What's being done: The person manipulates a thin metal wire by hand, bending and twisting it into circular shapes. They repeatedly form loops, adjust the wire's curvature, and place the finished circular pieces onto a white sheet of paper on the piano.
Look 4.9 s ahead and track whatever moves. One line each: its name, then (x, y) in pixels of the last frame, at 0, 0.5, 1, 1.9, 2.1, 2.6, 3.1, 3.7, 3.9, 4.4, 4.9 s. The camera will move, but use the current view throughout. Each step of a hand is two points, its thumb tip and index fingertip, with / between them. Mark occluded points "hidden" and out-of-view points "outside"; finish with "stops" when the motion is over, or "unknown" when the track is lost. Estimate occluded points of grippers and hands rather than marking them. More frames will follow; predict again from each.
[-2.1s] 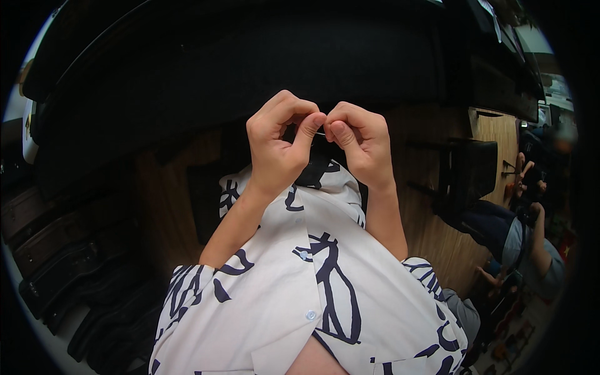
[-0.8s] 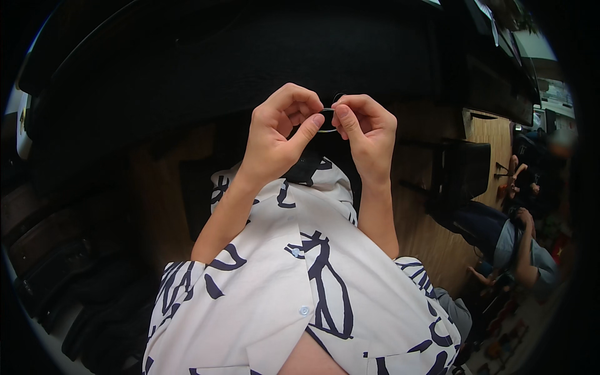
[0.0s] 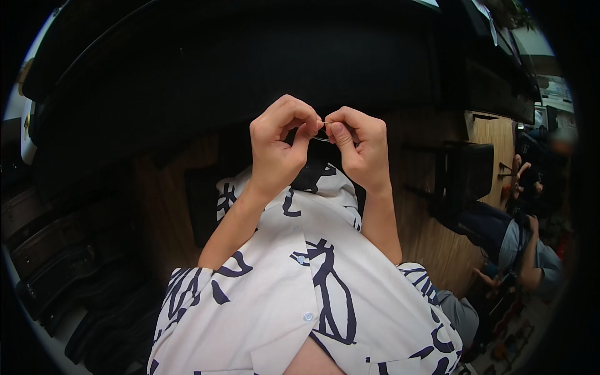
thin coiled metal wire with curly end: (322, 133) (325, 126) (324, 123) (321, 133) (329, 128) (322, 123) (334, 132) (345, 137) (344, 152) (345, 165) (344, 165)
left hand: (309, 123)/(312, 125) (318, 123)/(319, 118) (320, 128)/(321, 121) (311, 119)/(311, 111) (322, 131)/(322, 123) (304, 115)/(311, 111) (324, 121)/(330, 124) (338, 122)/(337, 138) (345, 140)/(341, 150) (343, 143)/(340, 150) (342, 146)/(341, 152)
right hand: (330, 121)/(329, 129) (344, 110)/(337, 124) (346, 108)/(338, 119) (326, 121)/(323, 122) (338, 111)/(335, 110) (345, 117)/(336, 110) (343, 124)/(339, 116) (349, 132)/(351, 132) (346, 145)/(355, 147) (349, 159)/(361, 159) (346, 159)/(360, 160)

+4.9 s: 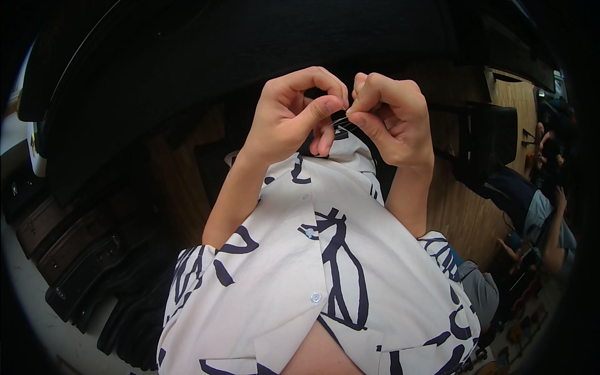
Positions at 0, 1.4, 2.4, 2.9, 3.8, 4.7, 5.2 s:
thin coiled metal wire with curly end: (344, 121) (348, 116) (337, 71) outside outside hidden hidden
long thin silver metal wire: hidden hidden hidden (185, 41) (185, 41) (384, 5) (335, 139)
left hand: (338, 99)/(340, 107) (350, 130)/(353, 125) (320, 75)/(320, 64) (254, 20)/(252, 11) (243, 28)/(238, 7) (296, 155)/(292, 151) (239, 145)/(235, 153)
right hand: (346, 114)/(362, 114) (350, 111)/(349, 106) (345, 58)/(342, 57) outside unknown

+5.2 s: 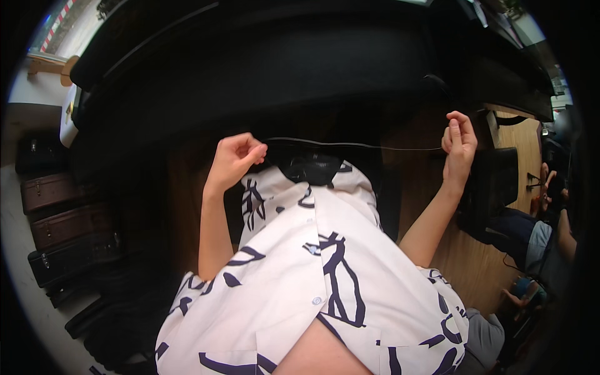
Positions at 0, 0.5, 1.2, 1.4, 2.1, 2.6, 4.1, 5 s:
long thin silver metal wire: (347, 144) (320, 160) (303, 128) (278, 78) (339, 100) (323, 103) (351, 115) (355, 128)
left hand: (265, 146)/(260, 153) (283, 166)/(283, 171) (302, 99)/(287, 71) (304, 97)/(300, 83) (328, 110)/(328, 109) (305, 82)/(305, 84) (336, 128)/(335, 129) (350, 120)/(350, 118)
right hand: (453, 118)/(448, 114) (429, 129)/(429, 126) (314, 166)/(324, 189) (308, 192)/(325, 208) (341, 74)/(331, 42) (340, 108)/(340, 128) (379, 102)/(341, 93) (347, 137)/(351, 157)

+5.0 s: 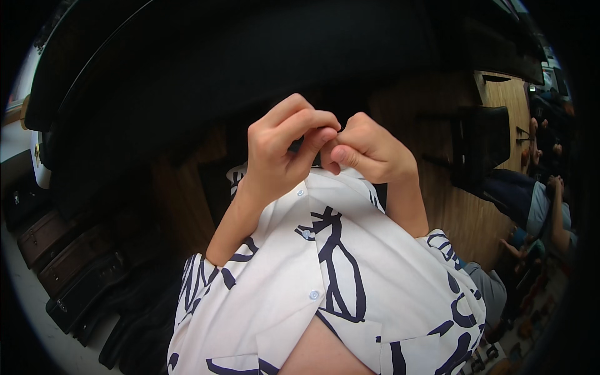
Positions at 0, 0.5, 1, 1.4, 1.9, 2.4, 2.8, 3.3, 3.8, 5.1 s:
long thin silver metal wire: (338, 134) (355, 100) (346, 109) (363, 98) (350, 94) (363, 97) (357, 108) (337, 140) (336, 134) (342, 122)
left hand: (332, 126)/(332, 124) (322, 154)/(325, 158) (350, 140)/(353, 143) (307, 107)/(311, 105) (277, 83)/(281, 68) (324, 127)/(328, 123) (325, 139)/(331, 135) (330, 136)/(326, 129) (317, 127)/(326, 123) (341, 143)/(334, 144)
right hand: (330, 155)/(336, 169) (404, 90)/(388, 127) (354, 120)/(354, 152) (382, 111)/(368, 150) (378, 130)/(353, 169) (371, 127)/(317, 106) (362, 112)/(325, 85) (338, 150)/(352, 170) (376, 121)/(389, 145) (363, 116)/(380, 142)

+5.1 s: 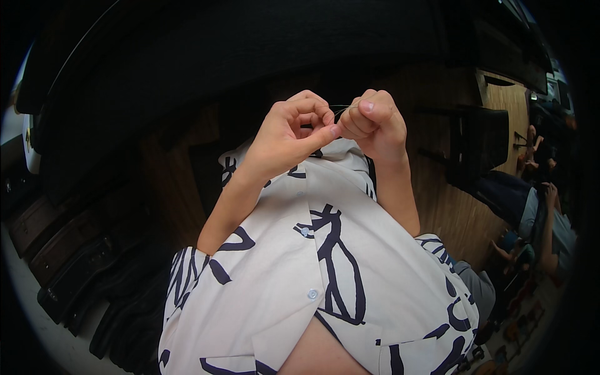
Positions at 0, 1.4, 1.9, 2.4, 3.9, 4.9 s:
long thin silver metal wire: (341, 109) (344, 102) (340, 99) (323, 97) (317, 92) (315, 93)
left hand: (339, 130)/(331, 131) (319, 121)/(322, 114) (307, 86)/(334, 106) (306, 87)/(311, 115) (302, 91)/(307, 107) (294, 83)/(308, 105)
right hand: (365, 103)/(381, 132) (382, 87)/(390, 119) (356, 88)/(373, 121) (347, 84)/(346, 101) (331, 87)/(328, 81) (328, 87)/(328, 87)

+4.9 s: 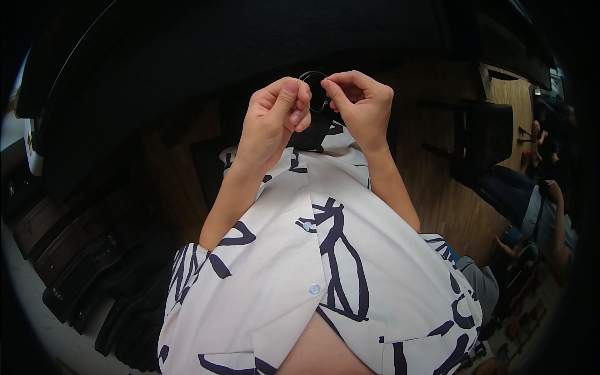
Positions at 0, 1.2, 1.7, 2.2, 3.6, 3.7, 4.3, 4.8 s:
long thin silver metal wire: (314, 90) (327, 93) (333, 107) (327, 101) (310, 90) (310, 94) (320, 87) (316, 91)
left hand: (292, 80)/(307, 102) (317, 90)/(322, 116) (328, 105)/(329, 119) (323, 103)/(324, 118) (288, 78)/(295, 98) (289, 83)/(296, 103) (291, 87)/(299, 85) (302, 93)/(308, 85)
right hand: (327, 83)/(328, 83) (331, 88)/(342, 91) (341, 84)/(356, 88) (328, 83)/(339, 88) (326, 96)/(324, 92) (328, 97)/(324, 95) (341, 74)/(335, 78) (335, 78)/(327, 83)

